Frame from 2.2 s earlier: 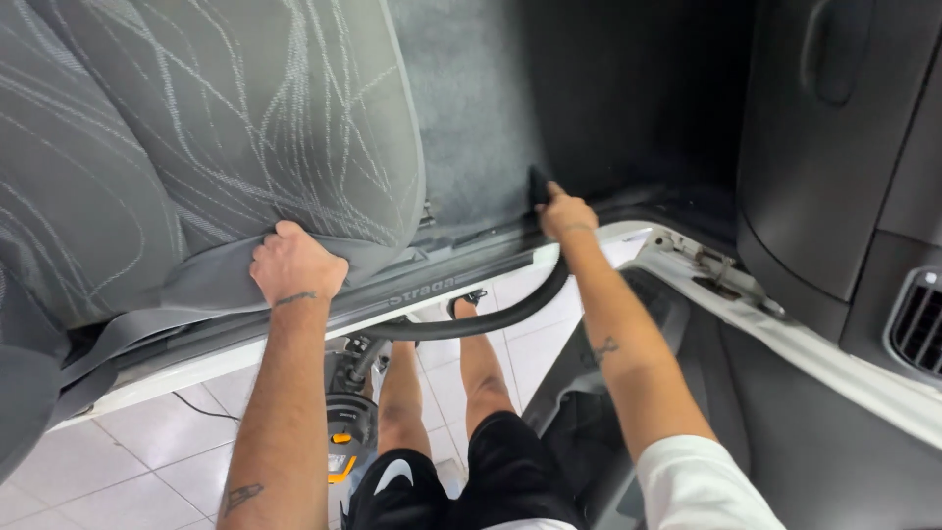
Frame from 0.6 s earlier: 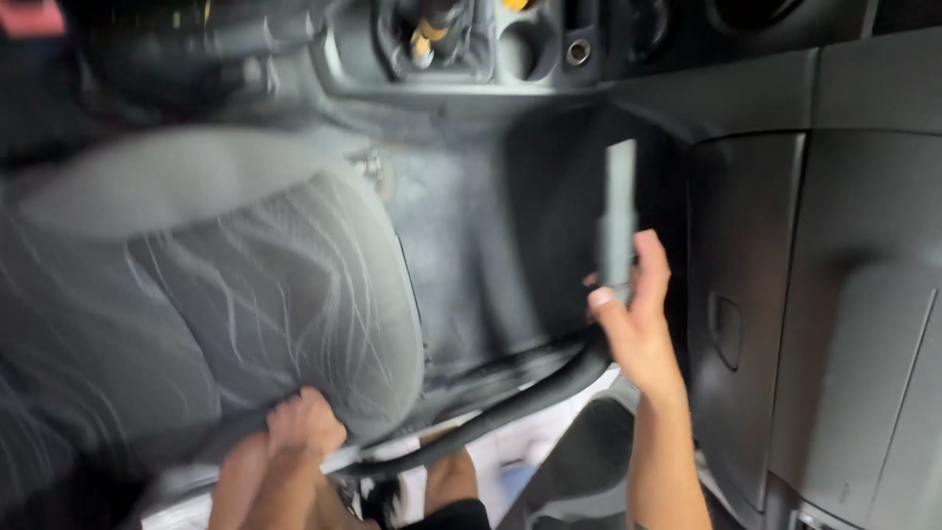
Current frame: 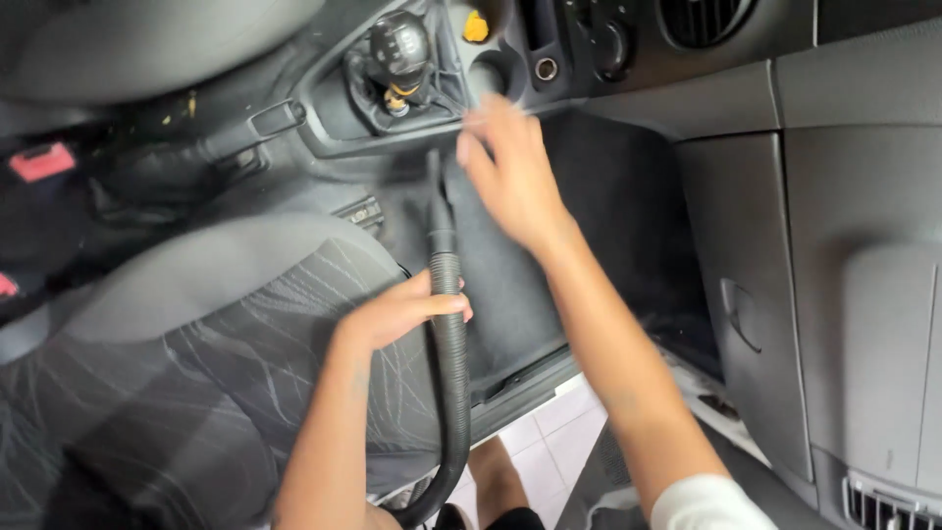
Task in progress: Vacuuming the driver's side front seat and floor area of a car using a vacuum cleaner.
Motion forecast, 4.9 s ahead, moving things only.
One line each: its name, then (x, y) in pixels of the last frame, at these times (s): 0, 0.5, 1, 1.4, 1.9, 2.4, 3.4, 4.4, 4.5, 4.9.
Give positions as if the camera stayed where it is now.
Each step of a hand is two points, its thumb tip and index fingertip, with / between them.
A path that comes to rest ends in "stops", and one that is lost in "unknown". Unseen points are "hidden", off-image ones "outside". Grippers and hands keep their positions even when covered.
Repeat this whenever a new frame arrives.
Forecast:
black vacuum hose with crevice nozzle: (447, 317) (426, 298) (425, 304) (541, 329) (529, 176) (536, 177) (568, 177) (501, 259) (496, 270) (512, 261)
left hand: (459, 306)/(464, 289) (420, 302)/(459, 279) (423, 299)/(456, 281) (362, 309)/(345, 296) (260, 338)/(220, 315) (260, 327)/(230, 309) stops
right hand: (461, 146)/(470, 148) (485, 65)/(465, 36) (419, 222)/(449, 142) (547, 262)/(560, 192) (512, 41)/(527, 54) (517, 42)/(515, 33) (527, 60)/(488, 25) (471, 124)/(448, 57) (467, 151)/(438, 81) (480, 147)/(462, 73)

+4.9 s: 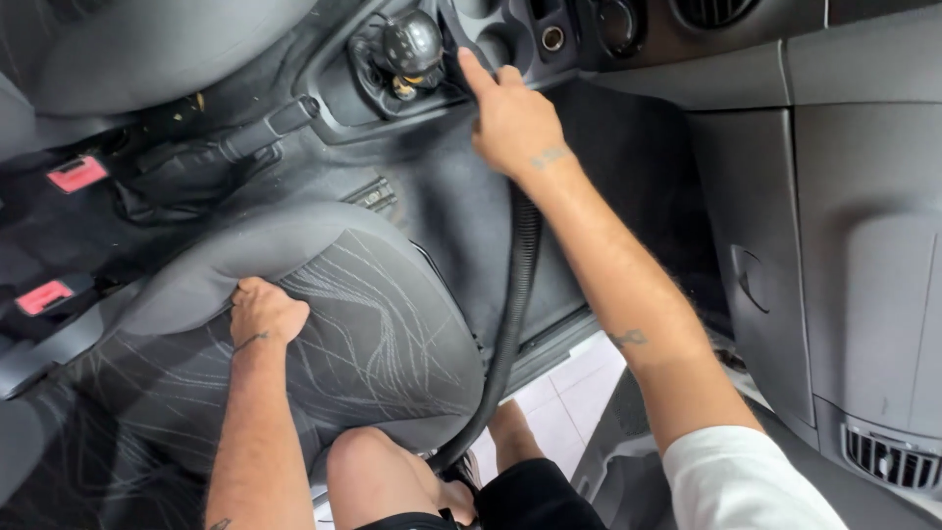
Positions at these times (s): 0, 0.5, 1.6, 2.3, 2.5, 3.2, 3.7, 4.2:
black vacuum hose with crevice nozzle: (524, 236) (523, 193) (530, 181) (587, 177) (568, 254) (441, 278) (467, 350) (403, 233)
right hand: (488, 125)/(466, 51) (492, 73)/outside (496, 78)/(476, 0) (534, 128)/(496, 76) (471, 174)/(440, 141) (350, 148)/(338, 111) (310, 163)/(303, 136) (302, 169)/(315, 172)

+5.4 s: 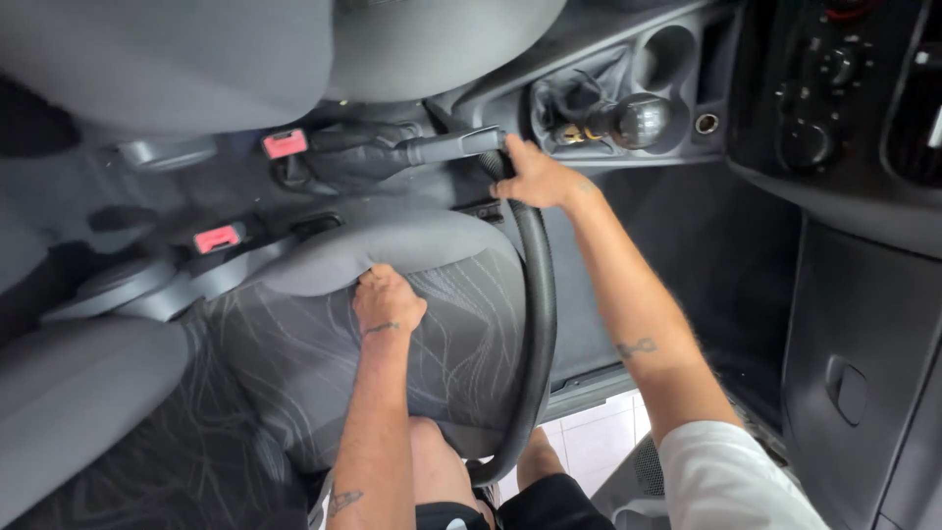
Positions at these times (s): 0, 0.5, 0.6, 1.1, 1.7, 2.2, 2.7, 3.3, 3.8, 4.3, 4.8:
black vacuum hose with crevice nozzle: (534, 250) (520, 237) (525, 255) (529, 354) (577, 270) (578, 276) (604, 333) (539, 276) (471, 209) (361, 203) (373, 203)
left hand: (410, 297)/(386, 283) (411, 302)/(388, 285) (406, 312)/(388, 287) (408, 304)/(391, 290) (412, 302)/(394, 289) (406, 298)/(388, 286) (410, 298)/(391, 286) (413, 299)/(391, 286) (416, 295)/(397, 287) (413, 297)/(402, 285) (309, 307)/(311, 314)
right hand: (493, 193)/(503, 153) (419, 134)/(414, 109) (435, 120)/(431, 103) (384, 136)/(372, 117) (492, 190)/(508, 171) (482, 202)/(457, 173) (513, 195)/(515, 173) (430, 206)/(455, 205) (356, 216)/(373, 198) (376, 206)/(408, 200) (387, 203)/(430, 190)

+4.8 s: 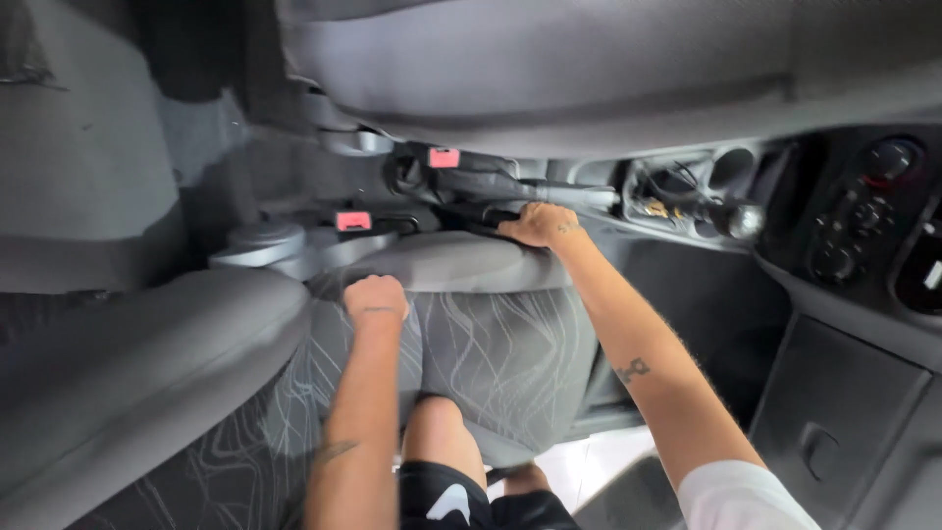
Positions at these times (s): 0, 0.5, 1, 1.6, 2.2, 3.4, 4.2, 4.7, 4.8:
black vacuum hose with crevice nozzle: (478, 221) (486, 221) (461, 222) (513, 227) (521, 217) (587, 236) (515, 223) (503, 220) (478, 219)
right hand: (498, 225)/(526, 222) (503, 235)/(524, 226) (483, 227)/(489, 216) (525, 236)/(531, 224) (531, 221)/(532, 209) (590, 254)/(593, 233) (524, 230)/(528, 223) (514, 224)/(533, 229) (489, 221)/(504, 228)

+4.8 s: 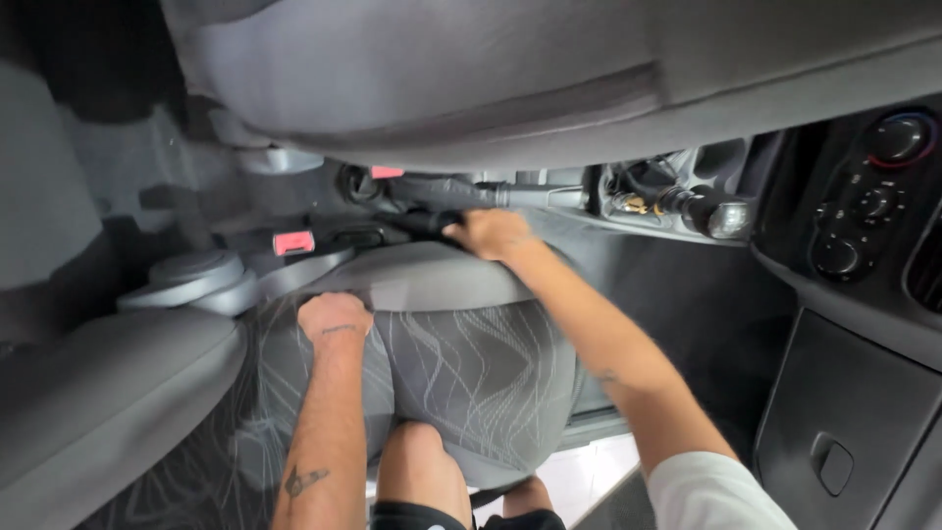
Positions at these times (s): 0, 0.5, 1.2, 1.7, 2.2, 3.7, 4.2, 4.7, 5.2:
black vacuum hose with crevice nozzle: (439, 224) (511, 236) (594, 261) (620, 285) (605, 277) (565, 334) (599, 285) (592, 300) (600, 280)
left hand: (355, 312)/(345, 320) (357, 311)/(348, 325) (359, 323)/(355, 337) (355, 327)/(357, 345) (357, 327)/(364, 349) unknown
right hand: (449, 226)/(469, 231) (523, 240)/(539, 249) (600, 275)/(604, 256) (623, 301)/(630, 285) (607, 296)/(617, 279) (566, 343)/(571, 326) (598, 294)/(604, 281) (594, 306)/(592, 292) (618, 272)/(599, 275)

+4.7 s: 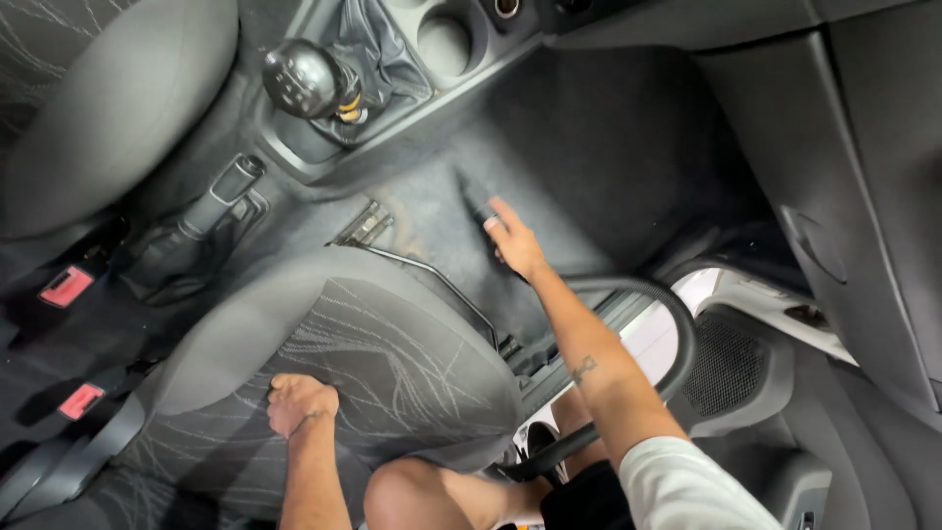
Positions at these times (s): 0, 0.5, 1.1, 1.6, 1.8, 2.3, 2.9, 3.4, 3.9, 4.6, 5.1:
black vacuum hose with crevice nozzle: (489, 218) (453, 202) (454, 209) (452, 219) (440, 230) (424, 232) (423, 231) (456, 208) (527, 154) (487, 277) (510, 323)
right hand: (488, 225)/(490, 207) (463, 180)/(450, 197) (463, 182)/(449, 186) (465, 191)/(450, 204) (447, 207)/(440, 209) (438, 205)/(420, 232) (431, 216)/(417, 218) (472, 168)/(452, 185) (519, 165)/(534, 134) (496, 299)/(488, 272) (512, 335)/(510, 311)

